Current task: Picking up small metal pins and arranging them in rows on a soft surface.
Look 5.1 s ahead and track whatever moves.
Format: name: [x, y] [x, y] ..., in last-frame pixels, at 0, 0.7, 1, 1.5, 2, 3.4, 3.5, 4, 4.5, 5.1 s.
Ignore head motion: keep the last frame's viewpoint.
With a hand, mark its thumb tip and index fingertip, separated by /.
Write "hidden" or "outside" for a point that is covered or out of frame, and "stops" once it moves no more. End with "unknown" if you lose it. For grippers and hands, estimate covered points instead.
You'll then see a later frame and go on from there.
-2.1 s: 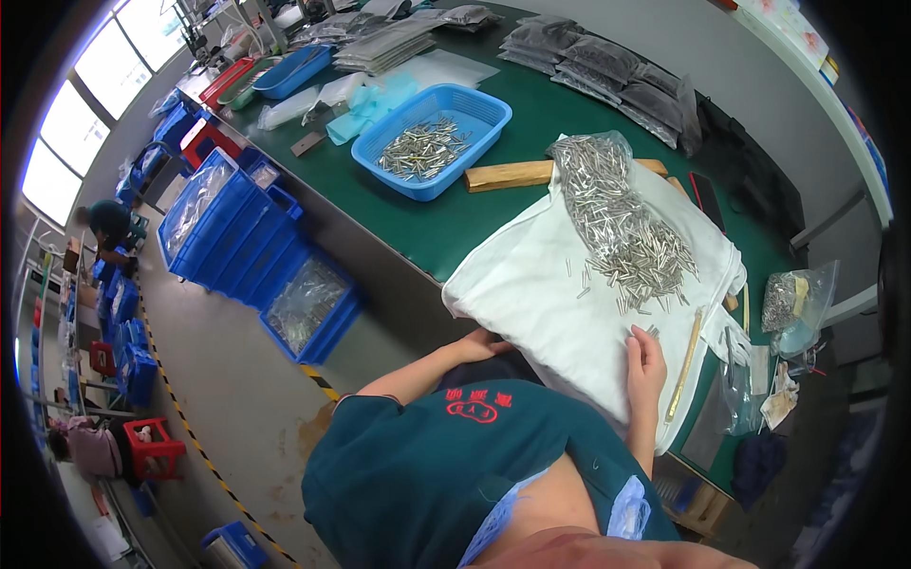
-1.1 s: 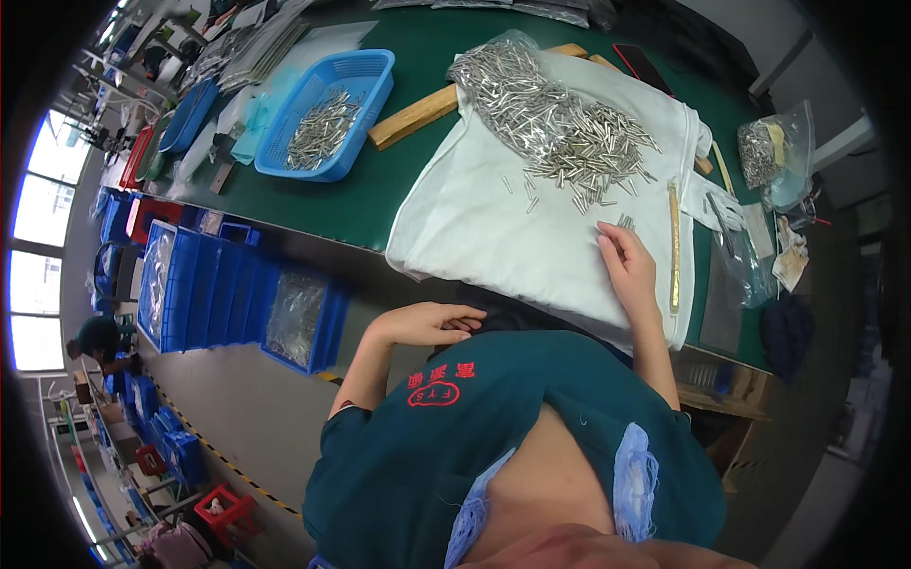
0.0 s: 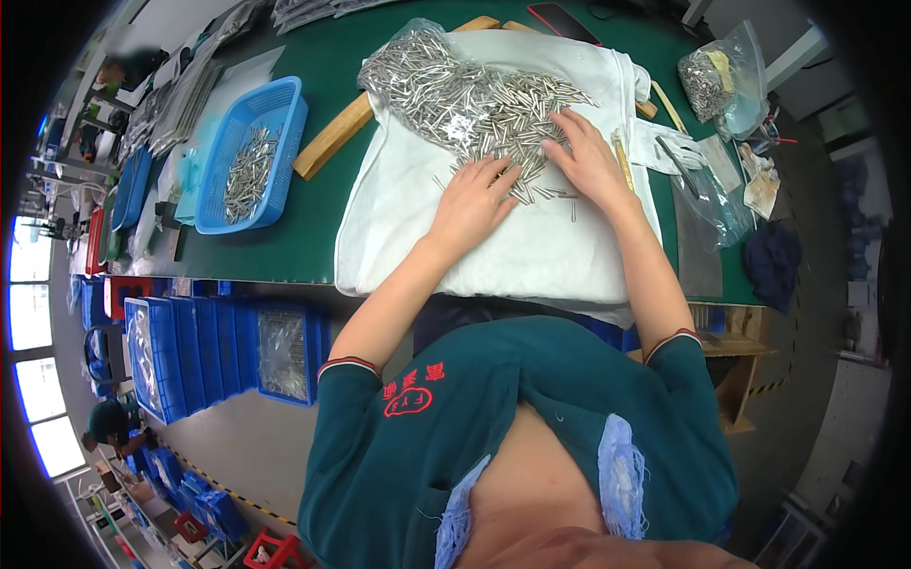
row of small metal pins: hidden hidden hidden hidden [545, 235] [526, 227] [526, 228] [523, 237] [538, 223] [518, 228]
left hand: [513, 203]/[516, 170] [497, 214]/[487, 170] [523, 232]/[522, 198] [494, 190]/[497, 178] [511, 201]/[507, 191] [520, 242]/[521, 218] [517, 243]/[518, 220] [477, 212]/[472, 197] [477, 218]/[475, 212] [491, 225]/[488, 220]
right hand: [545, 142]/[555, 112] [542, 201]/[551, 158] [555, 231]/[557, 204] [565, 230]/[567, 213] [532, 240]/[535, 225] [537, 234]/[532, 213] [536, 236]/[530, 211] [514, 251]/[516, 226] [527, 236]/[533, 211] [508, 242]/[518, 215]

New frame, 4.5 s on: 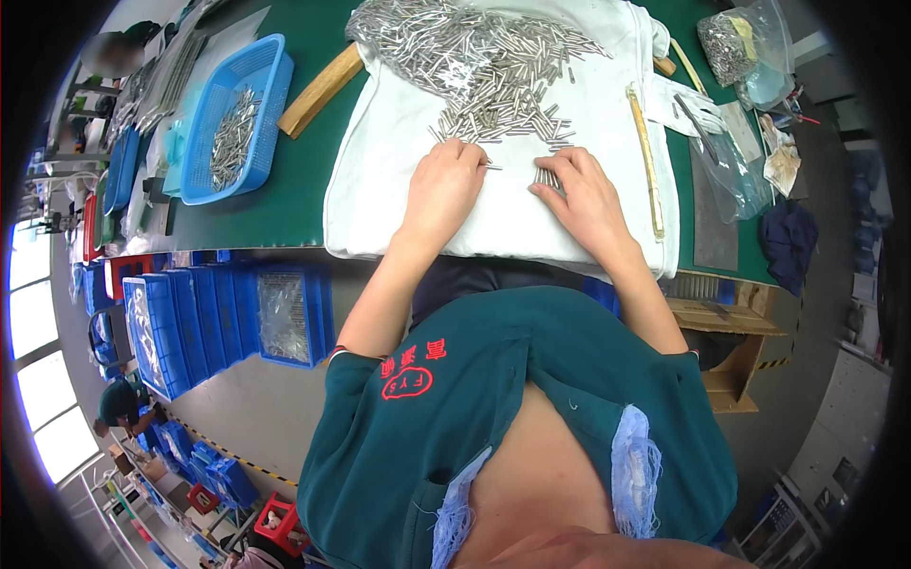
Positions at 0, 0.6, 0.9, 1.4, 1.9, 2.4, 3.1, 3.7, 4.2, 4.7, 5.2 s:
row of small metal pins: [547, 178] [527, 182] [525, 185] [528, 182] [529, 186] [531, 185] [520, 183] [518, 187] [487, 209] stops
left hand: [481, 171]/[478, 164] [496, 179]/[493, 172] [496, 153]/[497, 142] [494, 170]/[497, 158] [508, 178]/[508, 173] [501, 177]/[501, 169] [497, 157]/[500, 151] [502, 200]/[511, 174] [454, 171]/[438, 146] [533, 175]/[529, 152] [509, 161]/[508, 153]
right hand: [535, 191]/[542, 164] [514, 197]/[526, 168] [509, 197]/[520, 168] [520, 197]/[527, 170] [519, 199]/[527, 172] [518, 199]/[527, 172] [512, 199]/[522, 166] [522, 200]/[521, 174] [530, 185]/[536, 163] [550, 177]/[553, 155] [534, 175]/[535, 148]

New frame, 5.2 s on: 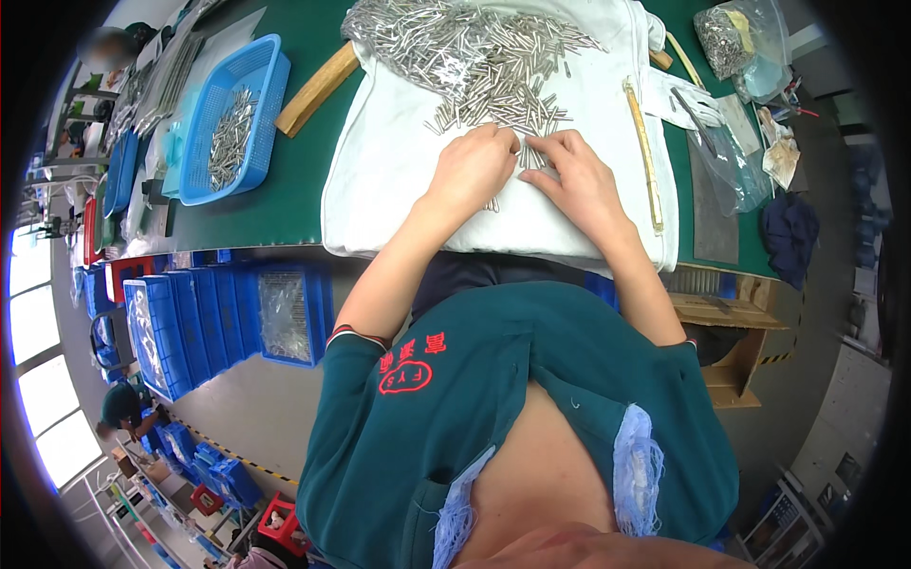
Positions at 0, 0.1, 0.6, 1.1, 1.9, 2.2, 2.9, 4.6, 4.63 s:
row of small metal pins: [490, 205] [490, 205] [490, 205] [490, 205] [490, 205] [490, 205] [523, 195] [521, 209] [521, 208]
left hand: [506, 156]/[505, 148] [504, 155]/[508, 151] [495, 140]/[496, 132] [506, 165]/[495, 148] [486, 141]/[482, 132] [504, 164]/[500, 158] [517, 213]/[514, 183] [514, 222]/[520, 192] [512, 222]/[519, 192]
right hand: [531, 170]/[532, 142] [527, 171]/[526, 144] [514, 175]/[518, 156] [526, 178]/[535, 159] [512, 191]/[519, 165] [514, 185]/[523, 155] [537, 212]/[536, 183] [533, 223]/[533, 191] [532, 223]/[532, 192]

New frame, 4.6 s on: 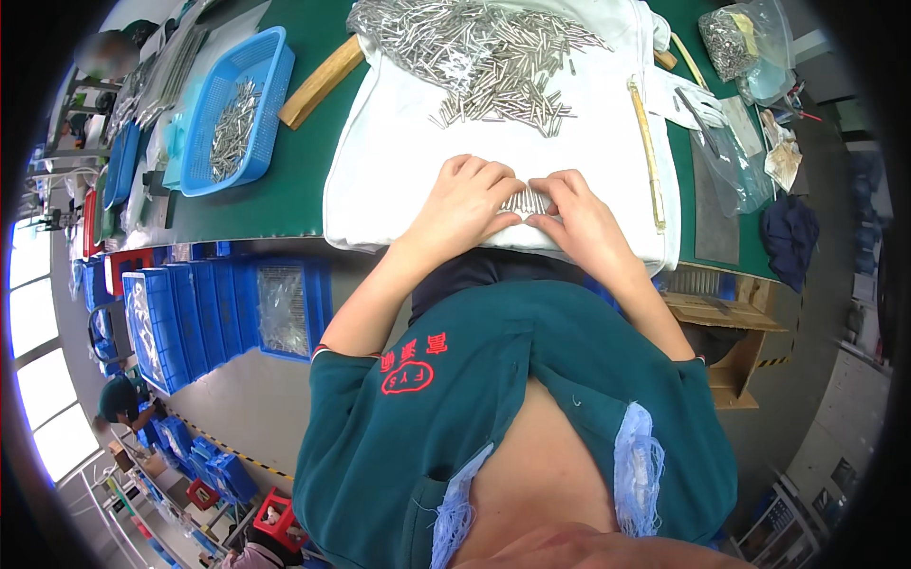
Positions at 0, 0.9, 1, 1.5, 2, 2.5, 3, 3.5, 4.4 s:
left hand: [515, 218]/[521, 188] [508, 141]/[508, 130] [499, 132]/[499, 122] [520, 164]/[524, 150] [506, 158]/[505, 146] [511, 160]/[513, 152] [516, 164]/[512, 154] [521, 154]/[523, 148] [525, 165]/[527, 152]
right hand: [534, 219]/[535, 188] [563, 174]/[558, 149] [568, 175]/[562, 150] [548, 171]/[543, 147] [547, 162]/[550, 154] [545, 175]/[539, 145] [541, 175]/[540, 148] [550, 175]/[549, 151] [540, 177]/[542, 155]

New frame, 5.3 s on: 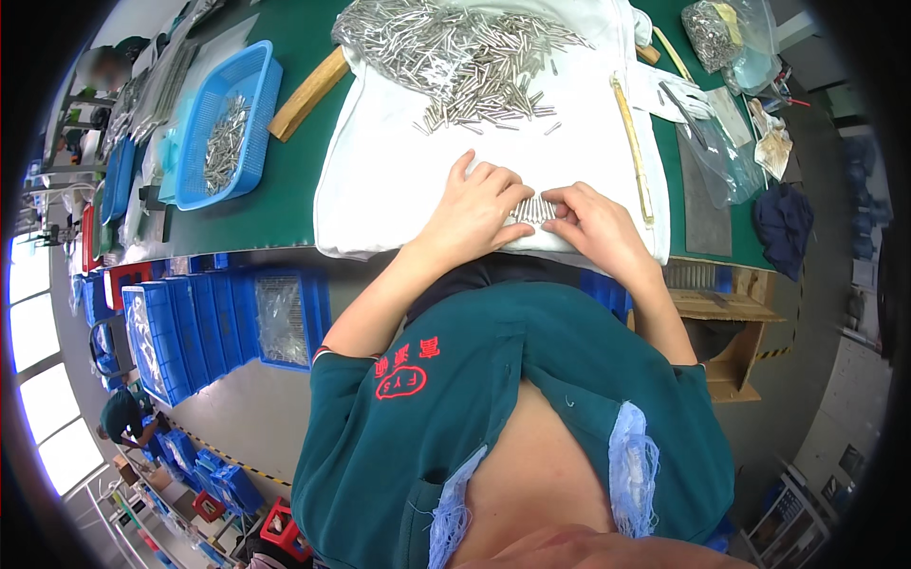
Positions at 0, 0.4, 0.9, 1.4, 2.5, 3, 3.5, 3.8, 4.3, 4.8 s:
row of small metal pins: [531, 211] [508, 205] [508, 205] [508, 205] [508, 205] [508, 205] [508, 205] [508, 205] [545, 208] [539, 209]
left hand: [524, 224]/[526, 189] [508, 133]/[501, 103] [501, 155]/[505, 139] [493, 157]/[495, 150] [499, 152]/[495, 139] [496, 148]/[499, 135] [504, 159]/[508, 153] [501, 162]/[505, 158] [523, 213]/[527, 190] [512, 205]/[518, 180]
right hand: [552, 222]/[550, 195] [557, 142]/[561, 121] [547, 169]/[547, 158] [519, 174]/[514, 150] [522, 173]/[527, 153] [514, 160]/[523, 134] [525, 171]/[528, 144] [527, 172]/[531, 150] [563, 223]/[564, 192] [568, 230]/[567, 199]

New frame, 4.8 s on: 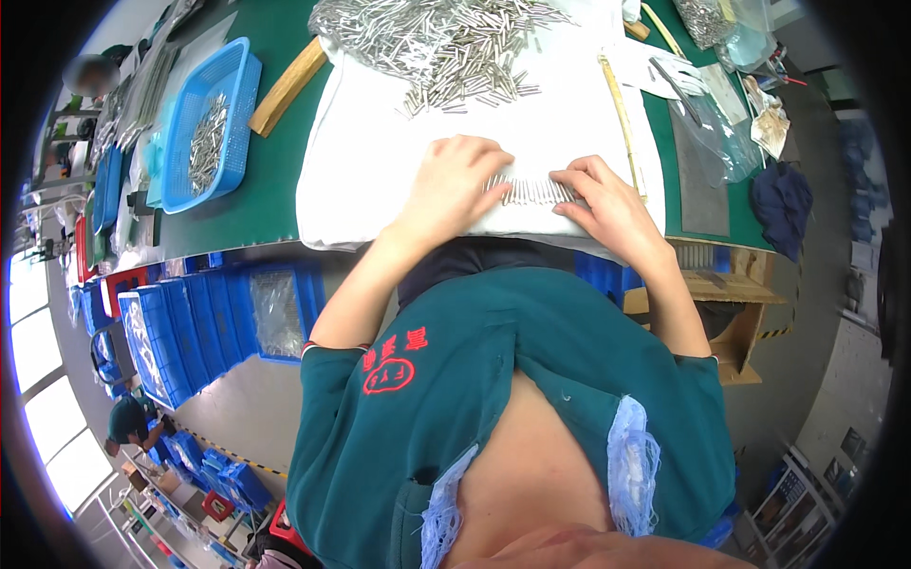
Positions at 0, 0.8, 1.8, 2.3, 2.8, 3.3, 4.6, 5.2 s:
long thin brass-colored bar: [625, 124] [625, 124] [625, 124] [630, 121] [654, 111] [482, 177] [498, 131] [461, 137]
row of small metal pins: [528, 191] [500, 187] [484, 189] [484, 189] [484, 189] [484, 189] [491, 128] [451, 135]
left hand: [502, 188]/[507, 161] [453, 204]/[460, 171] [440, 200]/[439, 160] [430, 203]/[433, 173] [435, 198]/[436, 172] [430, 184]/[427, 149] [400, 139]/[413, 142] [363, 150]/[381, 150]
right hand: [561, 211]/[559, 180] [554, 209]/[554, 180] [625, 162]/[636, 131] [636, 157]/[644, 141] [668, 159]/[668, 142] [562, 189]/[550, 174] [589, 128]/[572, 131] [550, 139]/[536, 113]

